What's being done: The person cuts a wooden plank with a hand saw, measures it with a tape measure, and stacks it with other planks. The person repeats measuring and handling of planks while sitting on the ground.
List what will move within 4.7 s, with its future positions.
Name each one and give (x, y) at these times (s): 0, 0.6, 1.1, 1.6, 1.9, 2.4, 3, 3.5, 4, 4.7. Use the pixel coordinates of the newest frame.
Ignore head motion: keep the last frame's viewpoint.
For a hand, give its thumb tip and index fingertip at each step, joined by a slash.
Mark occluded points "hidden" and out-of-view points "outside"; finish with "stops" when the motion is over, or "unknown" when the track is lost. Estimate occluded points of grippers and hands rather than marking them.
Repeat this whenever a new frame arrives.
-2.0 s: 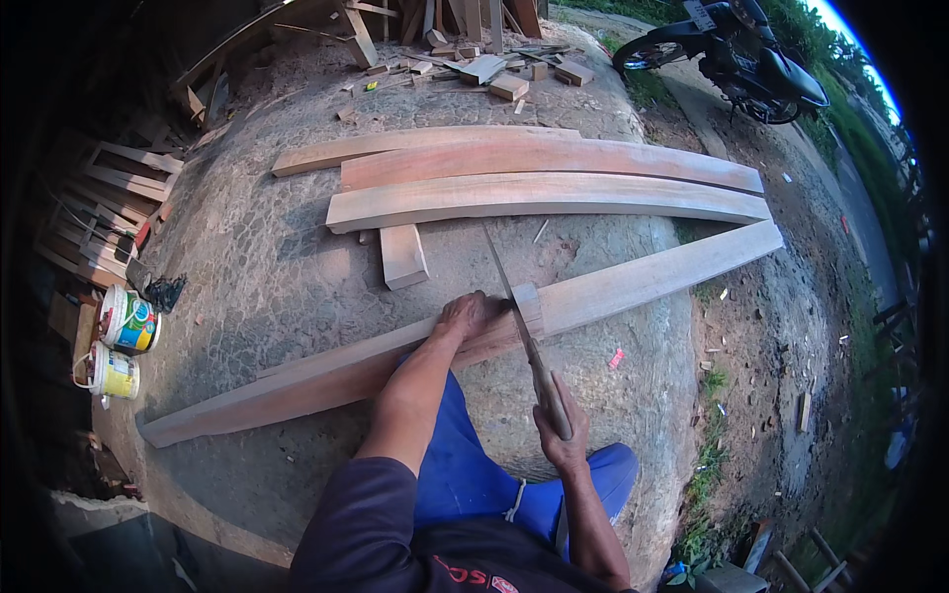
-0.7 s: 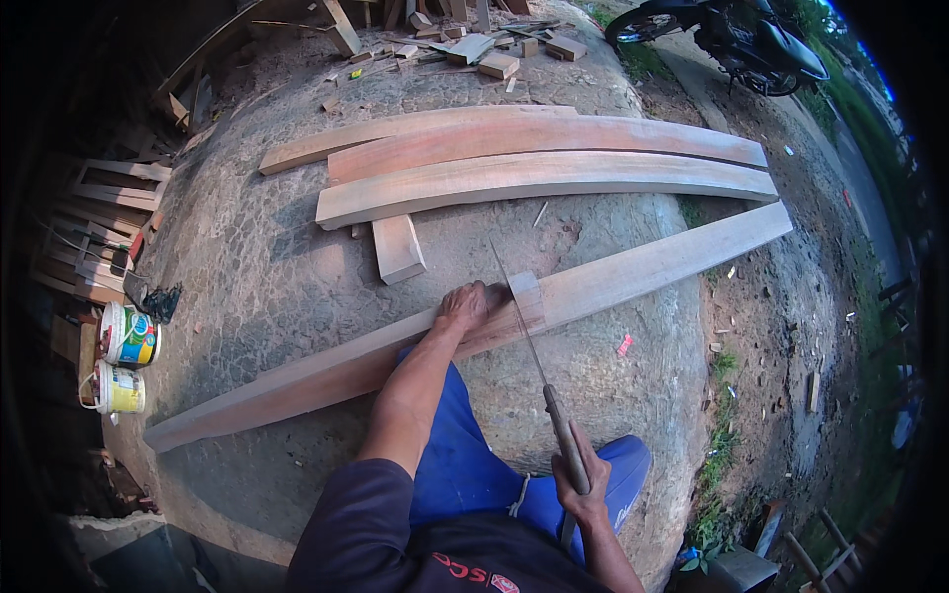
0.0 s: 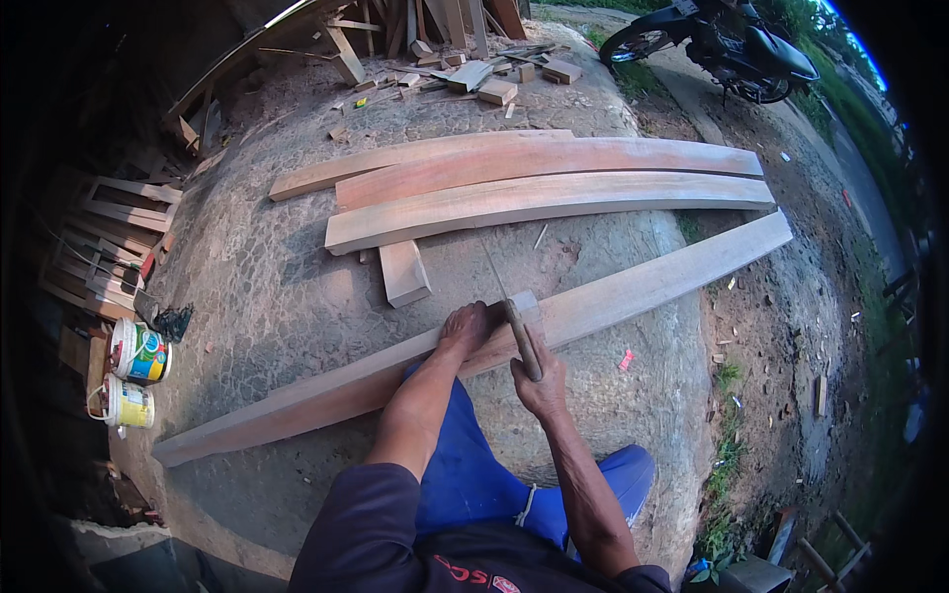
hand saw with wooden handle: (509, 307) (519, 323) (516, 318) (507, 305) (559, 435) (559, 439) (548, 419) (551, 425) (551, 433) (518, 335)
right hand: (524, 368)/(536, 336) (532, 393)/(544, 358) (527, 382)/(539, 344) (524, 368)/(535, 335) (573, 516)/(588, 480) (574, 517)/(591, 479) (562, 494)/(576, 456) (561, 496)/(578, 457) (560, 503)/(575, 465) (529, 405)/(542, 366)

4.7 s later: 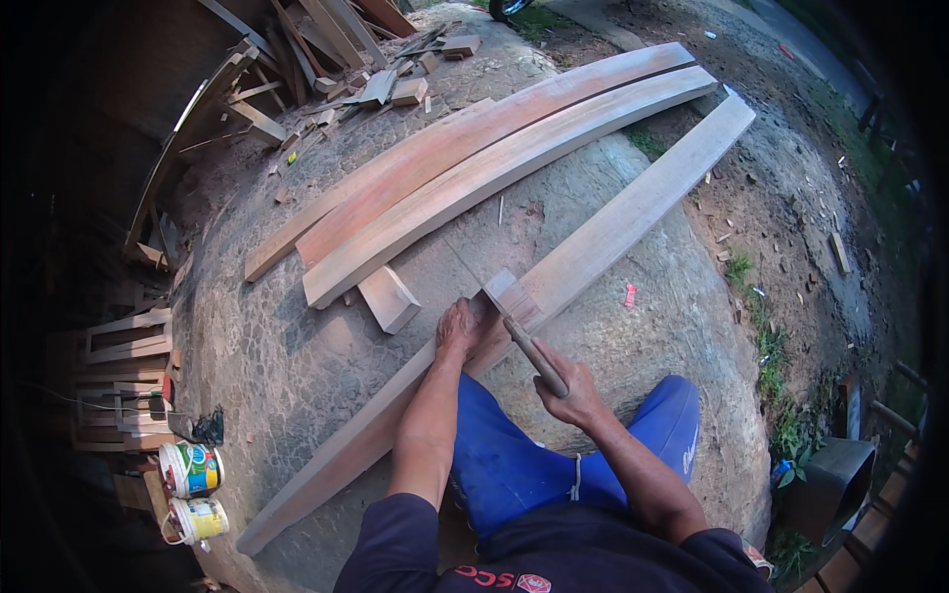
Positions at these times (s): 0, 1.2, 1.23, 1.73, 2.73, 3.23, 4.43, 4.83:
hand saw with wooden handle: (504, 317) (535, 362) (551, 375) (544, 367) (539, 343) (671, 337) (735, 409) (742, 388)
long pinkish wooden plank: (378, 418) (382, 419) (379, 417) (379, 419) (375, 418) (376, 420) (404, 382) (403, 387)
wooden offcut block: (512, 294) (512, 294) (512, 294) (512, 294) (547, 328) (690, 302) (693, 321) (694, 324)
left hand: (486, 303)/(464, 307) (484, 312)/(463, 313) (485, 309)/(464, 311) (484, 302)/(464, 308) (486, 301)/(461, 306) (487, 325)/(459, 297) (458, 341)/(428, 316) (459, 343)/(430, 317)
right hand: (542, 380)/(539, 338) (573, 432)/(570, 387) (585, 446)/(584, 400) (580, 435)/(578, 390) (573, 409)/(574, 369) (678, 409)/(694, 374) (686, 475)/(692, 451) (694, 352)/(724, 322)

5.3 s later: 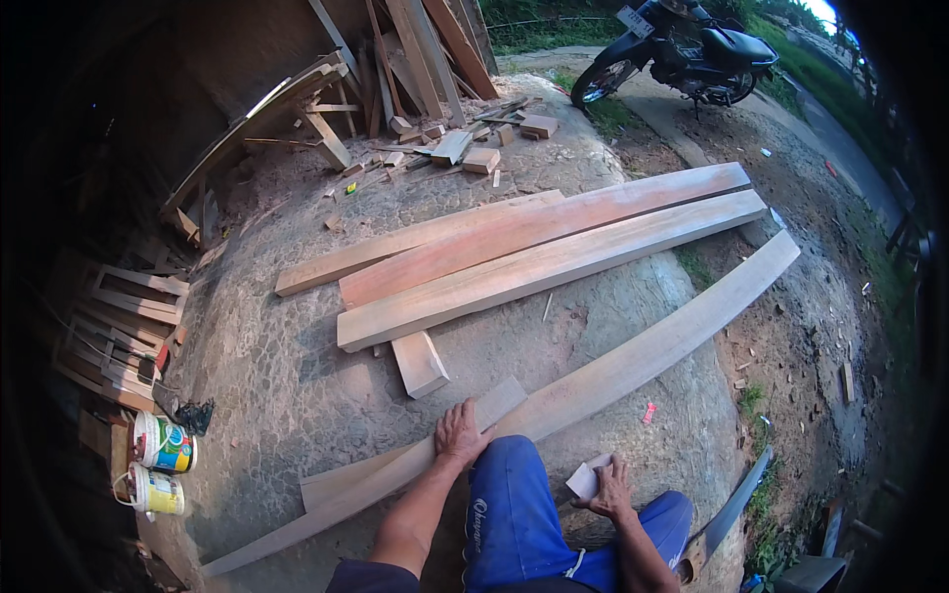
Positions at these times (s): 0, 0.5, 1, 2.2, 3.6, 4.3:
long pinkish wooden plank: (385, 482) (398, 482) (396, 483) (491, 409) (556, 384) (590, 362)
wooden offcut block: (587, 479) (579, 461) hidden hidden hidden hidden
left hand: (492, 429)/(470, 400) (499, 427)/(478, 399) (452, 466)/(430, 430) (494, 432)/(479, 397) (501, 448)/(502, 402) (422, 474)/(422, 421)
right hand: (577, 502)/(600, 468) (578, 476)/(578, 444) (620, 439)/(613, 444) (561, 469)/(570, 449) (600, 502)/(612, 490) (586, 507)/(599, 494)

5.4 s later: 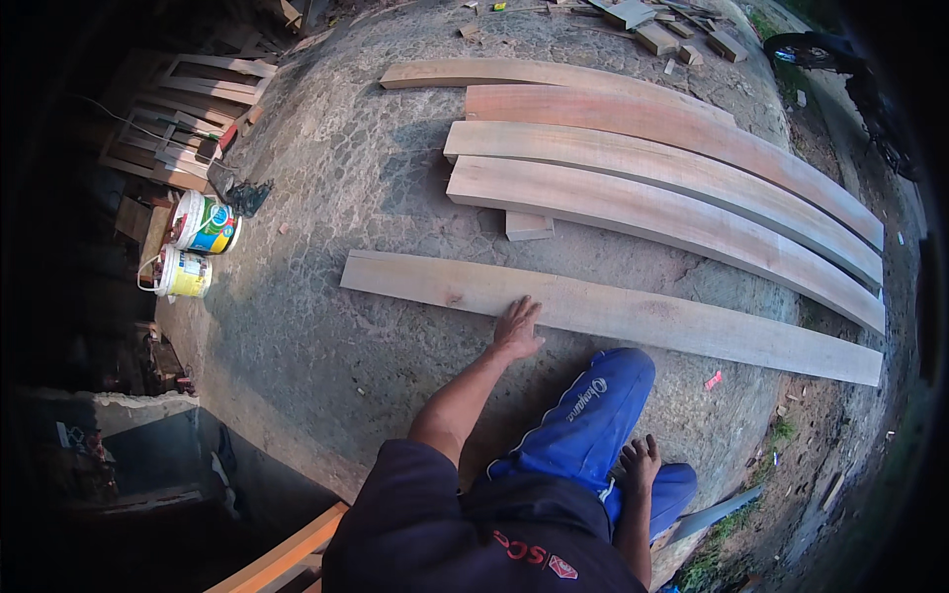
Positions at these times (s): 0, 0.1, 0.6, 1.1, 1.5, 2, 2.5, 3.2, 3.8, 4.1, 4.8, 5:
long pale wooden plank: (638, 317) (632, 313) (621, 310) (613, 311) (672, 319) (665, 317) (647, 335) (647, 344) (651, 336) (648, 319) (669, 297) (669, 297)
black and orange tape measure: hidden hidden hidden hidden hidden hidden hidden hidden (596, 431) (618, 441) (638, 387) (591, 409)
green pencil: hidden hidden hidden hidden hidden hidden hidden hidden (629, 418) (651, 446) (675, 375) (636, 390)
left hand: (544, 341)/(539, 301) (539, 343)/(536, 304) (492, 322)/(491, 289) (464, 386)/(458, 352) (471, 313)/(486, 251) (472, 345)/(472, 290) (475, 364)/(464, 342) (429, 366)/(422, 335) (491, 349)/(491, 319) (520, 320)/(524, 286) (629, 415)/(646, 374) (593, 425)/(604, 407)
right hand: (638, 442)/(649, 435) (639, 443)/(649, 435) (631, 442)/(638, 438) (585, 483)/(592, 474) (572, 480)/(582, 473) (570, 462)/(571, 453) (545, 475)/(543, 467) (556, 485)/(555, 478) (601, 435)/(613, 423) (632, 443)/(636, 438) (672, 389)/(656, 373) (609, 411)/(614, 395)

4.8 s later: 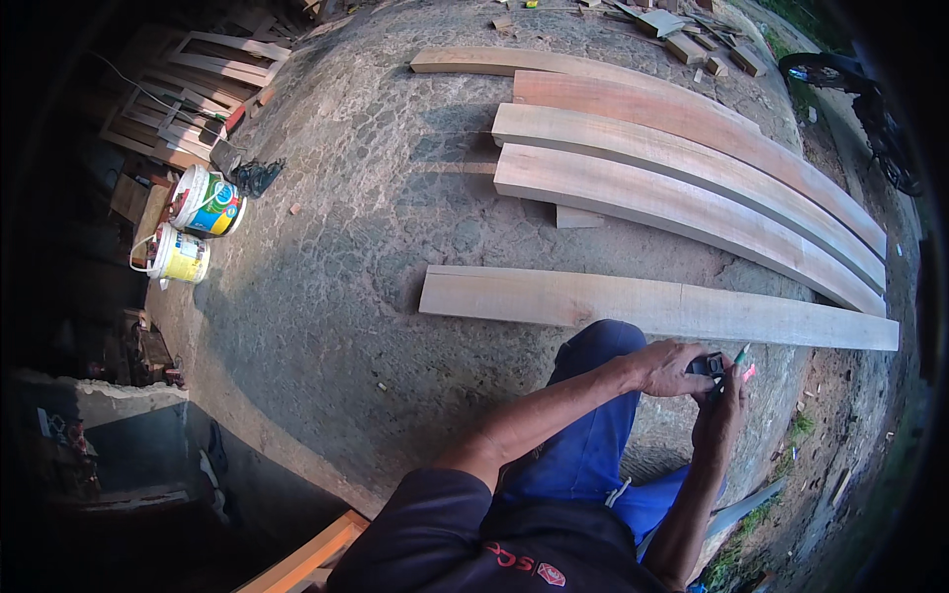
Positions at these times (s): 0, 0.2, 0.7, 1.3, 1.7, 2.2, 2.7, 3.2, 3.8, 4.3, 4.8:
black and orange tape measure: (707, 371) (663, 395) (623, 428) (544, 434) (584, 420) (592, 402) (647, 443) (608, 490) (627, 467) (640, 455) (648, 439)
green pencil: (740, 357) (709, 372) (668, 406) (703, 400) (720, 396) hidden hidden hidden hidden hidden (680, 442)
left hand: (706, 396)/(713, 358) (668, 410)/(670, 393) (633, 440)/(631, 426) (562, 418)/(558, 421) (618, 408)/(606, 411) (622, 387)/(614, 395) (678, 430)/(670, 433) (618, 519)/(628, 475) (632, 496)/(652, 456) (643, 480)/(668, 439) (670, 437)/(672, 397)
right hand: (739, 370)/(720, 357) (685, 394)/(685, 379) (629, 440)/(640, 434) (841, 462)/(838, 456) (728, 396)/(710, 394) (787, 376)/(774, 368) (721, 420)/(716, 408) (760, 451)/(757, 441) (742, 469)/(739, 460) (714, 451)/(708, 440) (675, 432)/(664, 421)

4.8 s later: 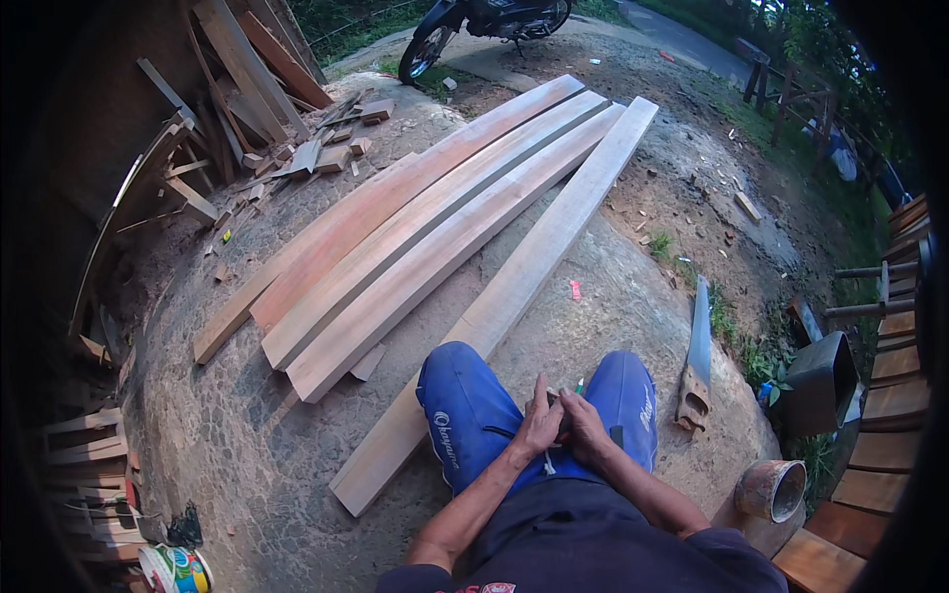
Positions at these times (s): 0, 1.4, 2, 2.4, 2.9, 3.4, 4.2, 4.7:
long pale wooden plank: (507, 294) (504, 295) (514, 331) (562, 354) (559, 355) (525, 337) (516, 330) (513, 314)
left hand: (564, 398)/(538, 378) (351, 453)/(359, 452) (360, 525)/(299, 489) (363, 530)/(361, 513) (355, 532)/(352, 513) (412, 521)/(346, 493) (359, 494)/(343, 470) (366, 507)/(327, 473)

